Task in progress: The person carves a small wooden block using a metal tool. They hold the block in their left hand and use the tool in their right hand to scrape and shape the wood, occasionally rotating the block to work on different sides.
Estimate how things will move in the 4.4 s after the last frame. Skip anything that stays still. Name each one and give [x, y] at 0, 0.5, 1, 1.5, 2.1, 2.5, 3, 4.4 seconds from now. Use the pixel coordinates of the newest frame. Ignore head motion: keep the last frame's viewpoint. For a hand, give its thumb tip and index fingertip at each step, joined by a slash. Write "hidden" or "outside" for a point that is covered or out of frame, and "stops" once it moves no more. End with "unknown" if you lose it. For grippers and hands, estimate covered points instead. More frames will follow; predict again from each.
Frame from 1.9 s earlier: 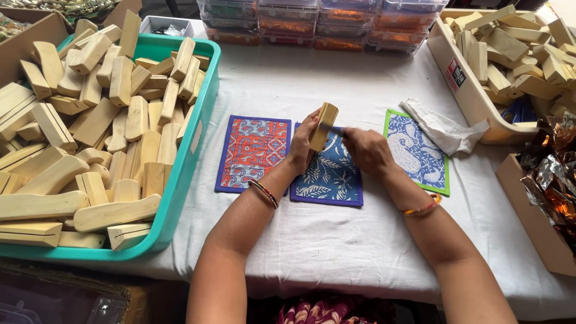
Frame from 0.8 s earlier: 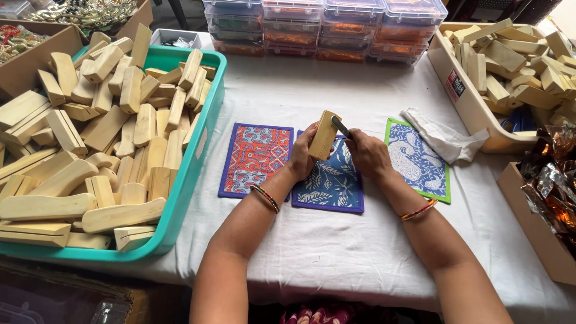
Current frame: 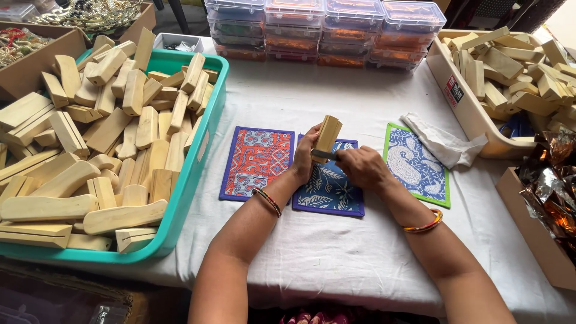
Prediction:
flat metal file: [328, 156] [333, 147] [334, 145] [328, 150] [337, 139] [332, 153] [341, 137] [343, 141]
small pale wooden block: [331, 139] [330, 141] [330, 152] [332, 145] [331, 141] [335, 144] [334, 142] [333, 149]
left hand: [314, 133]/[327, 122] [317, 133]/[326, 121] [329, 161]/[321, 114] [330, 159]/[319, 110] [326, 149]/[320, 109] [323, 155]/[328, 116] [337, 143]/[326, 101] [325, 266]/[293, 259]
right hand: [340, 153]/[344, 151] [340, 149]/[344, 145] [342, 152]/[349, 151] [337, 155]/[344, 158] [337, 155]/[345, 163] [335, 154]/[339, 158] [341, 152]/[347, 157] [346, 153]/[351, 160]

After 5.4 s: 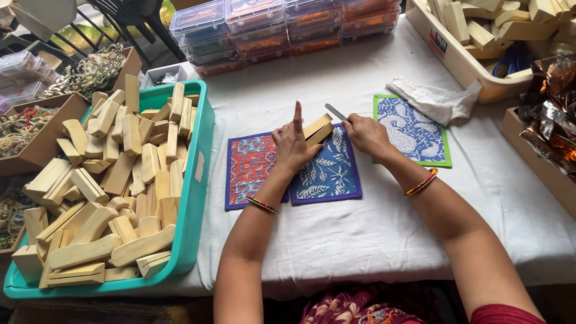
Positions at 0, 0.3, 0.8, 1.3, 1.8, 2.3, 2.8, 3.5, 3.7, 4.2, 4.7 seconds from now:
flat metal file: [339, 114] [326, 132] [327, 119] [325, 114] [317, 132] [316, 141] [315, 142] [313, 143] stops
small pale wooden block: [320, 135] [321, 138] [315, 128] [313, 123] [320, 127] [316, 129] [317, 128] [317, 130] [318, 130] [311, 129] [311, 130]
left hand: [321, 151]/[299, 106] [324, 148]/[289, 109] [318, 136]/[291, 113] [298, 125]/[306, 117] [300, 127]/[315, 119] [296, 128]/[309, 117] [297, 129]/[307, 115] [298, 129]/[311, 118] [299, 131]/[309, 117] [298, 131]/[301, 114] [290, 129]/[299, 117]
right hand: [344, 122]/[350, 128] [331, 139]/[339, 142] [332, 133]/[341, 138] [327, 131]/[336, 133] [326, 136]/[333, 132] [326, 140]/[333, 138] [326, 139]/[332, 136] [325, 138]/[334, 137] [326, 139]/[336, 136] [324, 142]/[331, 137] [323, 142]/[332, 140]

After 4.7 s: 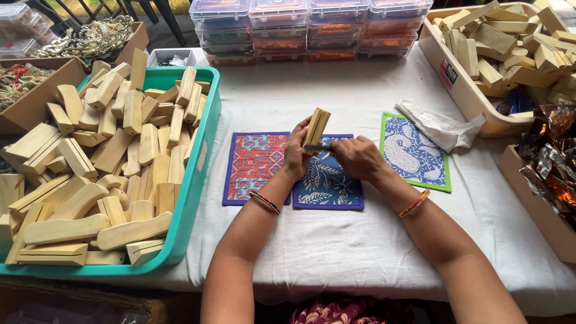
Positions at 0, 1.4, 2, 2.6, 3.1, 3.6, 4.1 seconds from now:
flat metal file: [320, 148] [330, 135] [324, 149] [333, 136] [323, 147] [323, 132] [320, 145]
small pale wooden block: [313, 130] [317, 139] [323, 137] [323, 136] [319, 137] [308, 128] [311, 129]
small pale wooden block: [320, 131] [321, 145] [327, 142] [327, 143] [324, 141] [314, 130] [318, 132]
left hand: [301, 127]/[311, 116] [321, 152]/[313, 120] [322, 151]/[310, 112] [318, 151]/[315, 115] [326, 149]/[295, 108] [300, 127]/[308, 110] [302, 127]/[314, 115]
right hand: [332, 145]/[340, 145] [338, 143]/[345, 144] [334, 151]/[342, 158] [335, 149]/[342, 151] [335, 148]/[340, 152] [329, 145]/[335, 146] [328, 148]/[335, 144]

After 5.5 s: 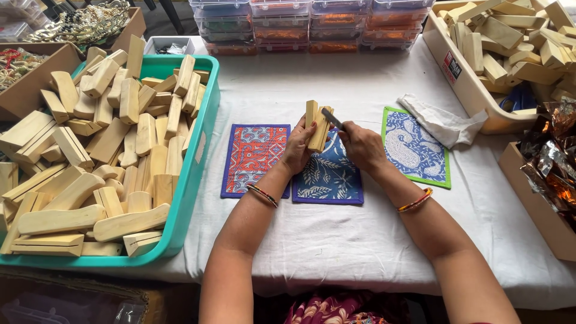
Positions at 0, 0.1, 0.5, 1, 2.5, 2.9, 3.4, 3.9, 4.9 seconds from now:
flat metal file: [334, 121] [325, 138] [335, 122] [333, 121] [344, 114] [349, 113] [335, 126] [332, 120] [338, 122]
small pale wooden block: [311, 116] [309, 115] [309, 117] [314, 127] [315, 125] [325, 132] [320, 131] [318, 134] [319, 140]
small pale wooden block: [320, 131] [319, 129] [321, 131] [332, 152] [332, 152] [339, 149] [326, 134] [323, 137] [338, 131]
left hand: [314, 123]/[316, 112] [313, 122]/[316, 110] [313, 121]/[311, 109] [306, 120]/[318, 112] [311, 122]/[312, 114] [342, 160]/[329, 144] [313, 126]/[322, 117] [312, 125]/[322, 111] [323, 130]/[302, 121]
right hand: [334, 140]/[341, 140] [333, 142]/[338, 140] [338, 137]/[343, 136] [333, 136]/[339, 137] [345, 130]/[350, 130] [351, 124]/[354, 123] [338, 137]/[343, 131] [332, 138]/[338, 136] [340, 134]/[344, 128]

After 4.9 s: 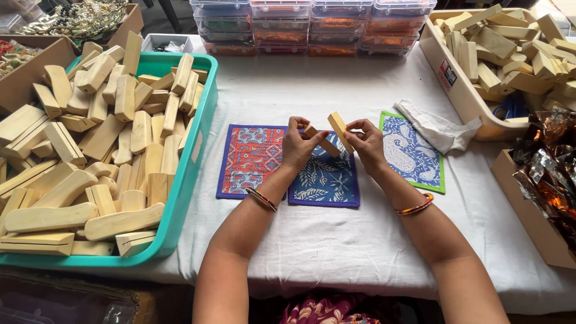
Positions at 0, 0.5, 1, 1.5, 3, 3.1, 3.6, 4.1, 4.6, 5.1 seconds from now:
flat metal file: [341, 124] [343, 125] [343, 125] [343, 125] [340, 125] [330, 134] [339, 117] [330, 131] [323, 147] [324, 144]
small pale wooden block: [321, 140] [326, 148] [326, 144] [328, 145] [321, 127] stops
small pale wooden block: [341, 132] [330, 143] [327, 138] [329, 140] [328, 133] stops
left hand: [326, 131]/[305, 121] [331, 155]/[322, 127] [319, 153]/[317, 137] [320, 152]/[315, 140] [311, 124]/[325, 123] [312, 123]/[325, 124] [316, 125]/[330, 128] [313, 125]/[325, 122] [311, 126]/[325, 118] [312, 122]/[327, 123]
right hand: [343, 135]/[347, 129] [330, 163]/[330, 139] [331, 155]/[330, 136] [331, 157]/[330, 137] [342, 137]/[343, 127] [339, 142]/[339, 134] [340, 131]/[345, 132] [336, 138]/[343, 136] [334, 145]/[343, 144] [336, 141]/[344, 139]

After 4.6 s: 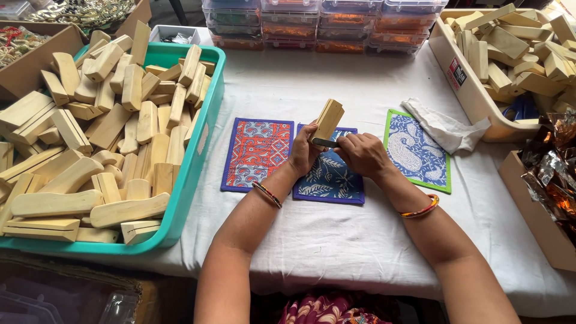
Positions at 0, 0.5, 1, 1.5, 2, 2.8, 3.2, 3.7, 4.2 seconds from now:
flat metal file: [326, 144] [326, 141] [327, 143] [328, 138] [335, 128] [344, 123] [329, 143] [334, 135] [333, 135]

